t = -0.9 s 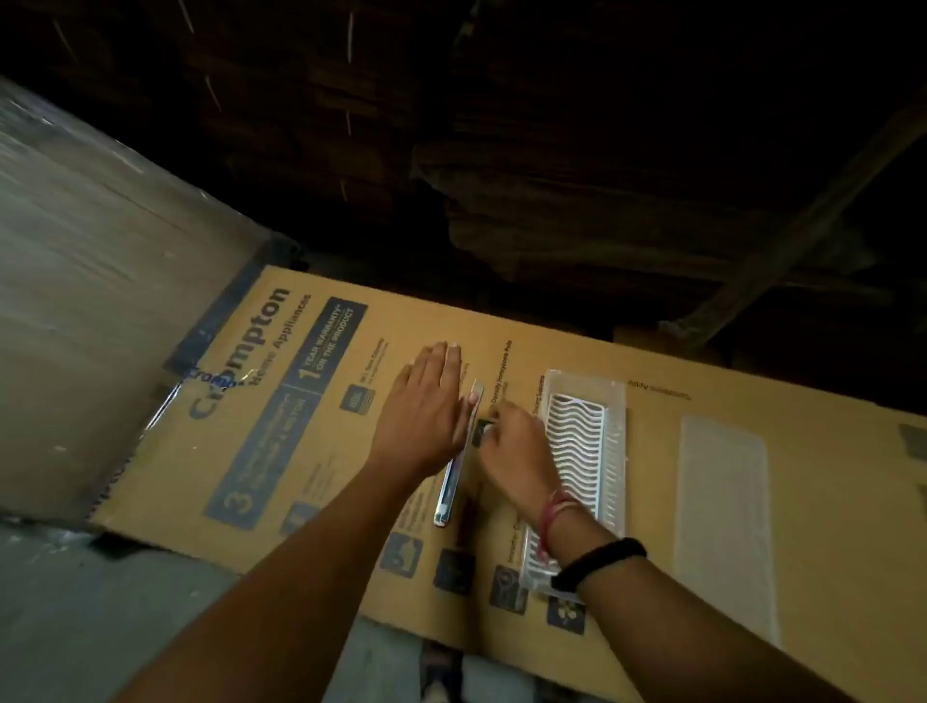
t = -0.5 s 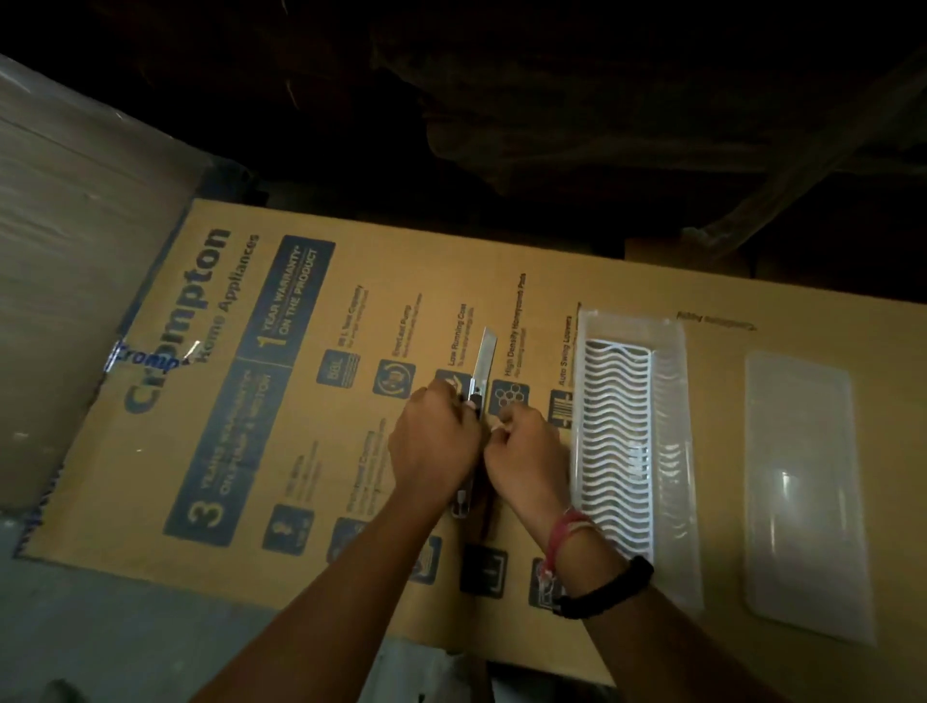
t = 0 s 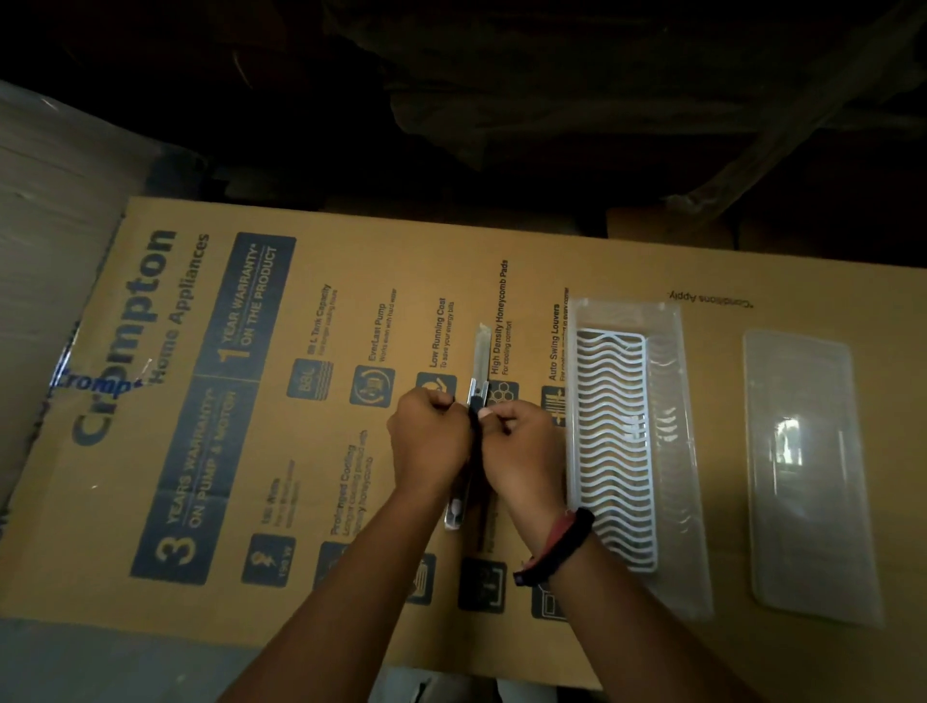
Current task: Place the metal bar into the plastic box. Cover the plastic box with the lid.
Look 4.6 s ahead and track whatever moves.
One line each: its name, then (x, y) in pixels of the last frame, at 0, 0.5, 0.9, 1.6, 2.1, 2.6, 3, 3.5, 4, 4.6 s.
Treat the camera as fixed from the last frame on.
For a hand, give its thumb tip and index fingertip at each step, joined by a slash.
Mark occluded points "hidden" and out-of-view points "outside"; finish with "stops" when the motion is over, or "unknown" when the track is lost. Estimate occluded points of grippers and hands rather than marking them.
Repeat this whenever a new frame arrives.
metal utility knife (metal bar): (471, 423) (481, 426) (488, 417) (507, 403) (540, 413) (615, 412) (607, 445) stops
left hand: (458, 403)/(460, 405) (468, 408)/(479, 413) (472, 383)/(482, 388) (502, 384)/(513, 350) (542, 398)/(546, 367) (615, 412)/(623, 381) (614, 381)/(615, 336) (601, 375)/(606, 341) (571, 391)/(563, 334) (566, 400)/(560, 358)
right hand: (487, 408)/(475, 418) (478, 401)/(481, 418) (489, 409)/(478, 410) (507, 448)/(506, 434) (541, 451)/(532, 444) (610, 453)/(614, 445) (617, 467)/(612, 471) (606, 472)/(619, 455) (777, 469)/(843, 433) (762, 458)/(840, 419)

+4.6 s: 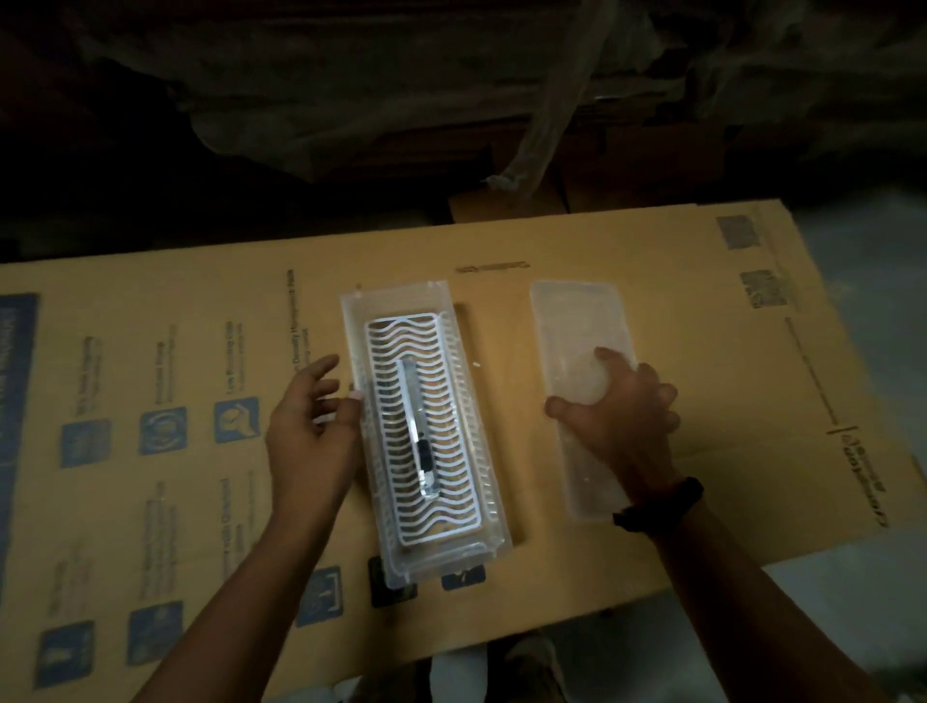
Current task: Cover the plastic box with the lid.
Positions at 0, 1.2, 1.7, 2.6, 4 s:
translucent plastic lid: (592, 399) (422, 428) (427, 426) stops
left hand: (351, 394)/(339, 356) (367, 389)/(356, 369) (363, 394)/(369, 431) (376, 492)/(376, 521) (409, 572)/(410, 584)
right hand: (546, 400)/(604, 349) (380, 459)/(430, 379) (472, 452)/(484, 451) (443, 269)/(447, 299) (491, 532)/(502, 531)

